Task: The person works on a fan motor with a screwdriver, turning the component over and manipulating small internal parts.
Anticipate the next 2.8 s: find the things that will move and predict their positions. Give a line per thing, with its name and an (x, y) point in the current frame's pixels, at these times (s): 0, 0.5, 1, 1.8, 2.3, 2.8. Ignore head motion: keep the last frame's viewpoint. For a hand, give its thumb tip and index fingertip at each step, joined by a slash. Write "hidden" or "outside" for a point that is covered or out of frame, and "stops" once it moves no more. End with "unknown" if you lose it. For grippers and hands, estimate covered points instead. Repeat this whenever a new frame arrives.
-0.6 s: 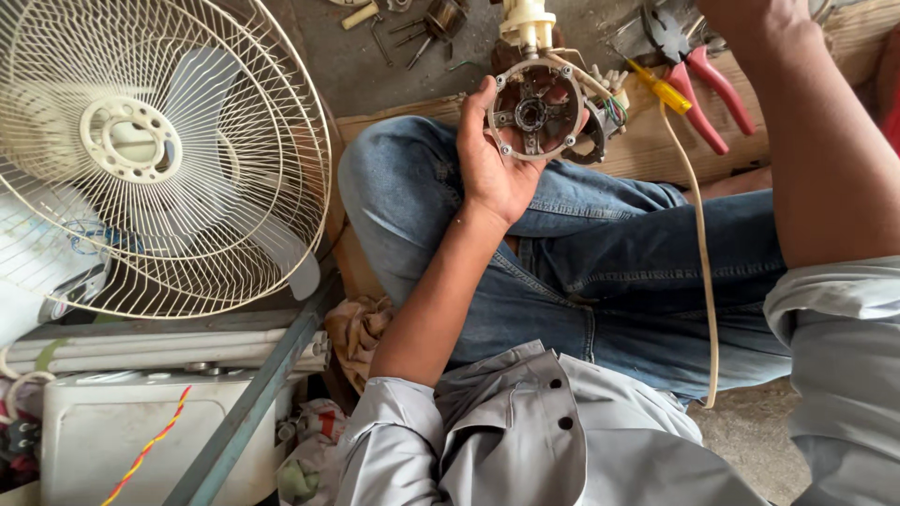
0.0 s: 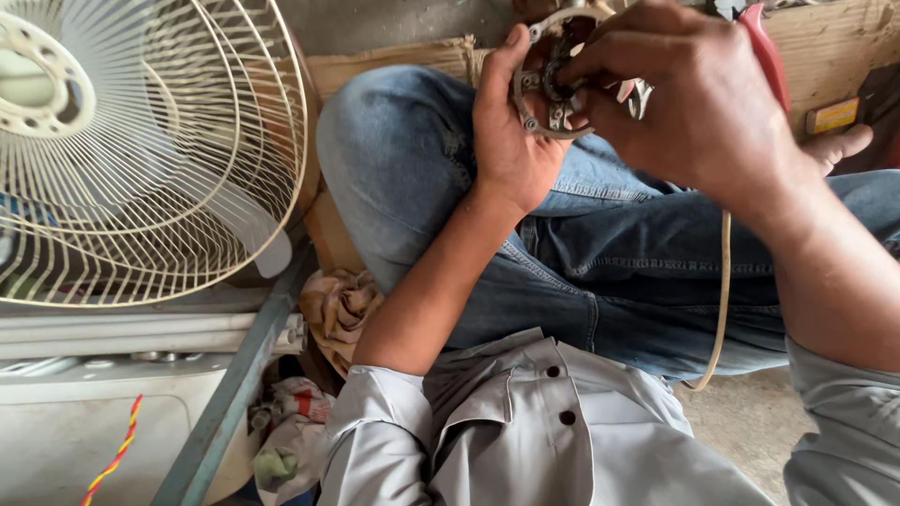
round metal fan motor housing: (562, 73) (561, 74) (566, 72) (587, 71) (573, 69) (573, 70)
left hand: (512, 41)/(557, 35) (510, 39)/(558, 29) (513, 30)/(561, 24) (523, 40)/(582, 18) (511, 21)/(581, 16) (499, 27)/(573, 1)
right hand: (608, 90)/(596, 66) (591, 91)/(580, 71) (583, 102)/(579, 86) (716, 56)/(725, 34) (768, 41)/(782, 22) unknown

